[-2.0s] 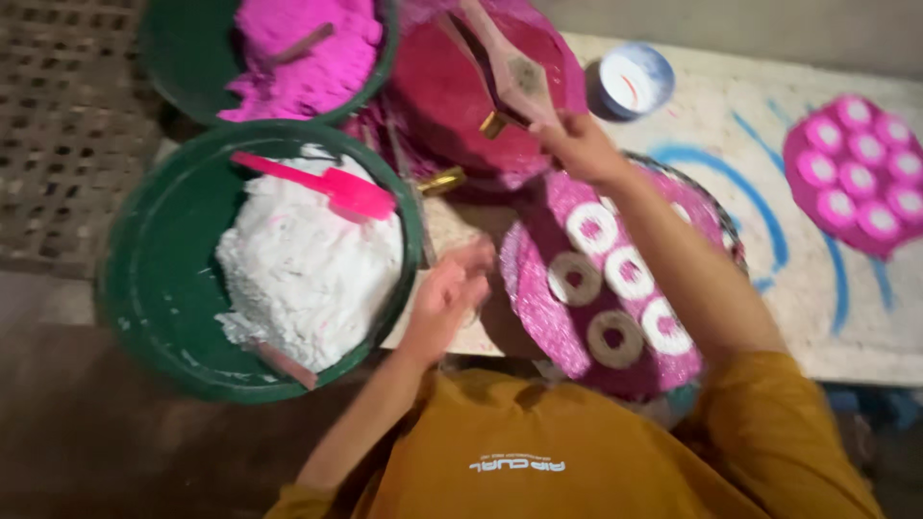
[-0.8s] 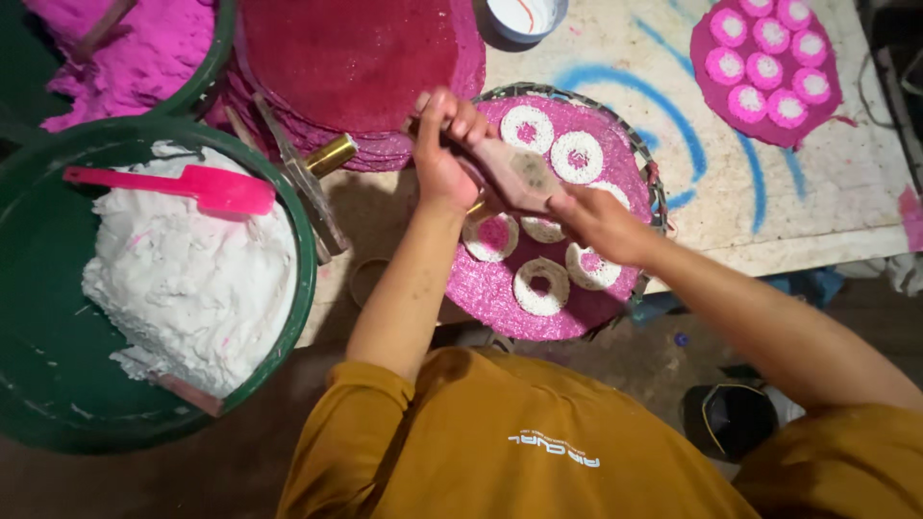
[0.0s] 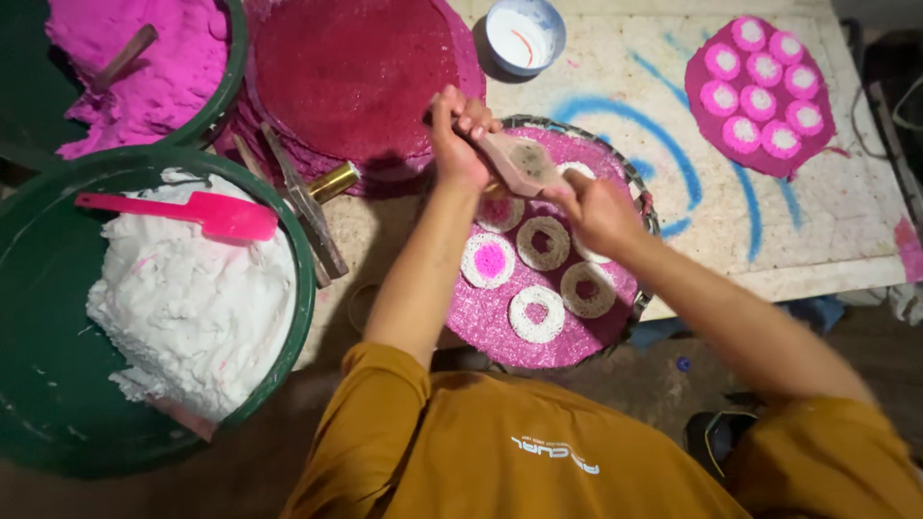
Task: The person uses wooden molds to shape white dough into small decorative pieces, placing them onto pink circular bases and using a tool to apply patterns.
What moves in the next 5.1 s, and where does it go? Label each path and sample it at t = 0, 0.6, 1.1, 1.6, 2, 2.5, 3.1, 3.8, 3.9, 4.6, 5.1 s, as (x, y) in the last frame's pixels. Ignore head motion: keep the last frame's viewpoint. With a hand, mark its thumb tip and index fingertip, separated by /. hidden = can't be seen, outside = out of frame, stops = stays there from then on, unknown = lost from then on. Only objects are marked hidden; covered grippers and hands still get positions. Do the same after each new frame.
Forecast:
wooden press with brass nozzle, pink-stained: (519, 163) (421, 508) (279, 434) (54, 282) outside outside outside (84, 249) (10, 267) (39, 234) (177, 257)
wooden stick for pink dough: (125, 58) (125, 58) (125, 58) (125, 58) (88, 60) (148, 89) (107, 43) (245, 198) (261, 173) (247, 246) (349, 154)
left hand: (450, 85)/(458, 111) (450, 503)/(461, 480) (165, 479)/(188, 423) (115, 305)/(124, 290) (4, 322)/outside outside outside (126, 282)/(106, 248) (70, 271)/(2, 247) (94, 245)/(2, 204) (162, 288)/(137, 256)
right hand: (547, 189)/(559, 183) (481, 467)/(468, 366) (407, 438)/(411, 395) (46, 59)/outside (77, 63)/(64, 61) (156, 117)/(128, 84) (87, 39)/(79, 49) (233, 234)/(150, 231) (254, 224)/(158, 193) (235, 294)/(181, 264) (211, 283)/(179, 268)

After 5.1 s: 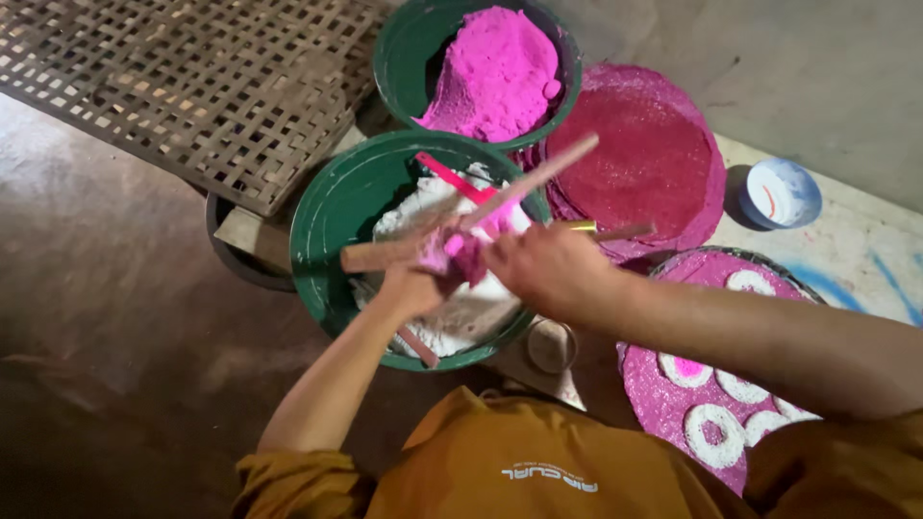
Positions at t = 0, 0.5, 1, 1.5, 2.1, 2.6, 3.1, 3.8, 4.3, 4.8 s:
wooden press with brass nozzle, pink-stained: (454, 238) (462, 240) (420, 185) (401, 152) (539, 219) (688, 402) (882, 425) (790, 432) (832, 420) (816, 373)
wooden stick for pink dough: (606, 234) (615, 251) (492, 241) (491, 234) (492, 122) stops
left hand: (432, 253)/(434, 224) (475, 266)/(475, 229) (428, 210)/(401, 163) (423, 174)/(412, 141) (507, 292)/(528, 272) (664, 420)/(680, 380) (807, 439)/(855, 391) (712, 307)/(728, 318) (757, 288)/(773, 303) (740, 252)/(761, 266)
right hand: (523, 268)/(504, 247) (530, 271)/(502, 243) (507, 267)/(485, 208) (514, 247)/(497, 215) (621, 151)/(594, 75) (753, 444)/(794, 413) outside/(838, 486) (827, 491)/outside (875, 478)/(792, 485) (848, 427)/(814, 461)

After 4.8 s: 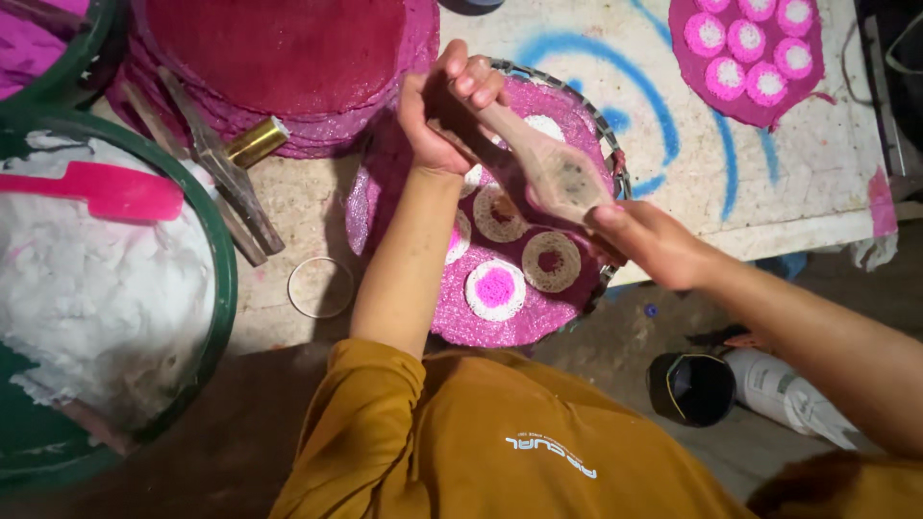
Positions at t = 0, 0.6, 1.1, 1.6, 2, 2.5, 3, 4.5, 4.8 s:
wooden press with brass nozzle, pink-stained: (555, 176) (594, 206) (612, 228) (656, 179) (618, 169) (639, 128) (602, 120) outside (307, 15)
left hand: (413, 69)/(445, 76) (466, 81)/(493, 95) (530, 109)/(546, 127) (568, 39)/(610, 42) (529, 35)/(555, 72) outside outside/(525, 15) (331, 159)/(326, 136) (397, 249)/(392, 223)
right hand: (602, 211)/(594, 248) (650, 241)/(612, 276) (665, 261)/(644, 291) (730, 210)/(680, 244) (675, 194)/(657, 229) (704, 152)/(665, 212) (656, 130)/(646, 180) (405, 1)/(432, 5) (347, 82)/(347, 43)

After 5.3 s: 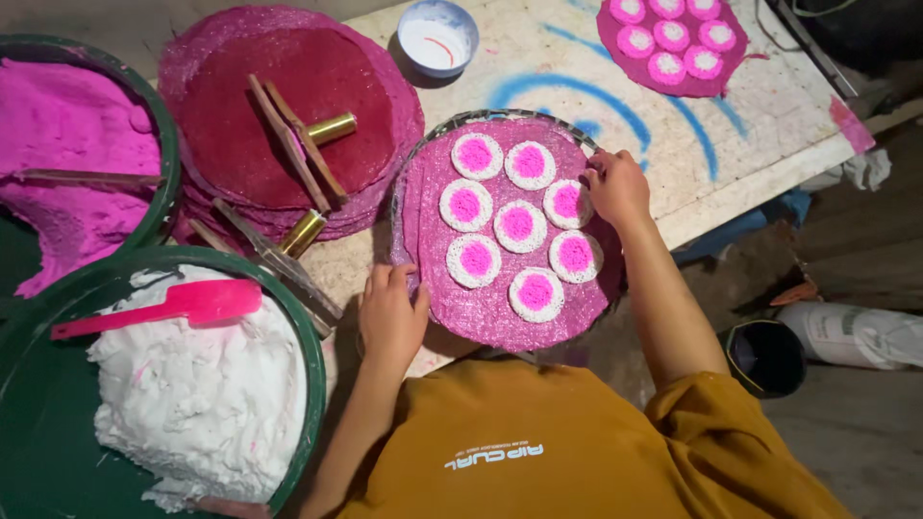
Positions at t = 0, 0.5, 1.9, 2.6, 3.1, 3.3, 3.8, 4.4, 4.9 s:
round pink mat with white dough rings: (516, 231) (516, 234) (511, 250) (729, 94) (728, 81) (721, 92) stops
thin white ring mold: (366, 356) (366, 356) (366, 356) (366, 356) (366, 356) (366, 356) (366, 356) (393, 348) (473, 282)
left hand: (425, 285)/(412, 269) (444, 275)/(433, 266) (471, 311)/(458, 312) (714, 25)/(705, 22) (688, 92)/(686, 76) (570, 169)/(554, 153) (470, 303)/(416, 316) (433, 371)/(408, 351) (480, 323)/(469, 310)
right hand: (584, 170)/(590, 159) (573, 169)/(584, 161) (575, 150)/(577, 140) (899, 13)/(899, 14) (831, 95)/(831, 92) (729, 131)/(731, 138) (592, 168)/(578, 149) (596, 162)/(614, 116) (640, 160)/(651, 132)

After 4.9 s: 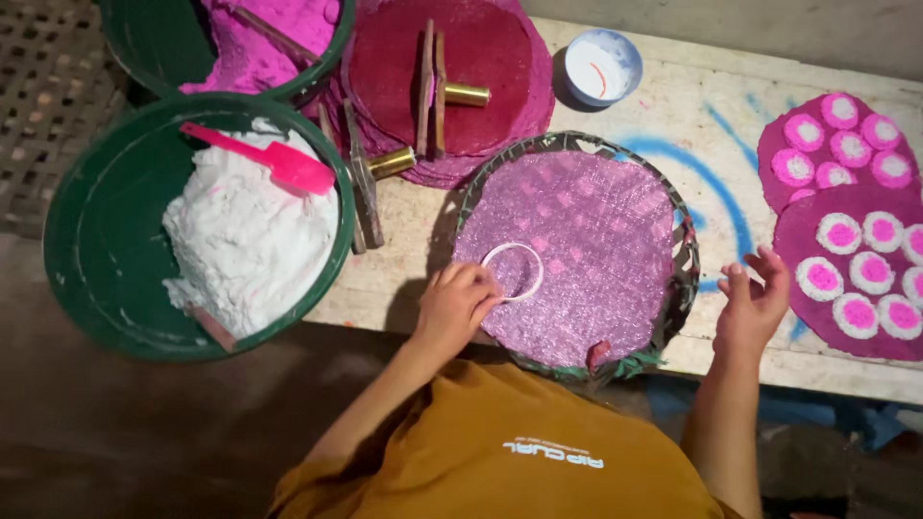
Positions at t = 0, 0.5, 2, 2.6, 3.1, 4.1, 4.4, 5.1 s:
wooden press with brass nozzle, white-stained: (361, 173) (371, 168) (562, 259) (555, 264) (537, 258) (736, 299) (755, 312) (781, 312)
thin white ring mold: (512, 272) (524, 285) (524, 285) (524, 285) (524, 285) (532, 285) (533, 288) (535, 206)
left hand: (494, 302)/(492, 286) (418, 215)/(359, 196) (426, 176)/(475, 190) (440, 193)/(470, 210) (422, 177)/(455, 200) (534, 323)/(533, 248) (536, 324)/(531, 245) (521, 274)/(528, 247)
right hand: (736, 269)/(765, 251) (778, 334)/(795, 315) (609, 265)/(624, 327) (581, 272)/(597, 301) (561, 277)/(569, 278) (765, 361)/(696, 348) (783, 371)/(714, 360) (802, 378)/(724, 359)

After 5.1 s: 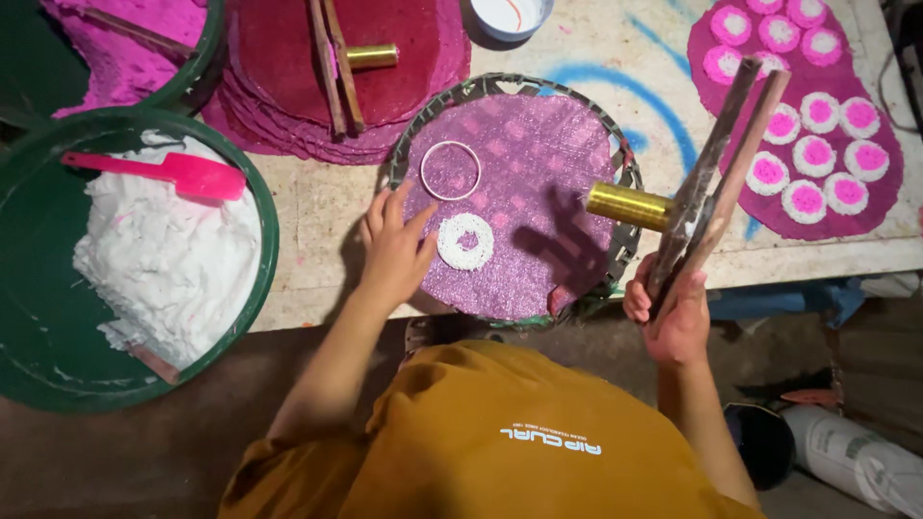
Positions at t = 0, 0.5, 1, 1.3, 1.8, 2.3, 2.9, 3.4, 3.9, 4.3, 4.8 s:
wooden press with brass nozzle, white-stained: (695, 209) (706, 209) (507, 434) (380, 479) (32, 350) (52, 271) (9, 289) outside outside outside outside
wooden stick for white dough: (153, 363) (153, 363) (153, 363) (153, 363) (153, 363) (153, 363) (153, 363) (153, 363) (153, 363) (153, 363) (94, 299)
left hand: (437, 235)/(437, 206) (447, 245)/(444, 210) (543, 420)/(561, 384) (346, 439)/(375, 409) outside/(36, 347) (52, 334)/(68, 315) (29, 340)/(38, 332) outside (16, 338)/outside outside outside
right hand: (711, 272)/(645, 270) (716, 274)/(657, 274) (603, 420)/(601, 368) (424, 513)/(435, 436) (149, 250)/(110, 234) outside (74, 179)/(8, 174) (97, 211)/(40, 216) (4, 245)/outside outside (136, 295)/(141, 293)

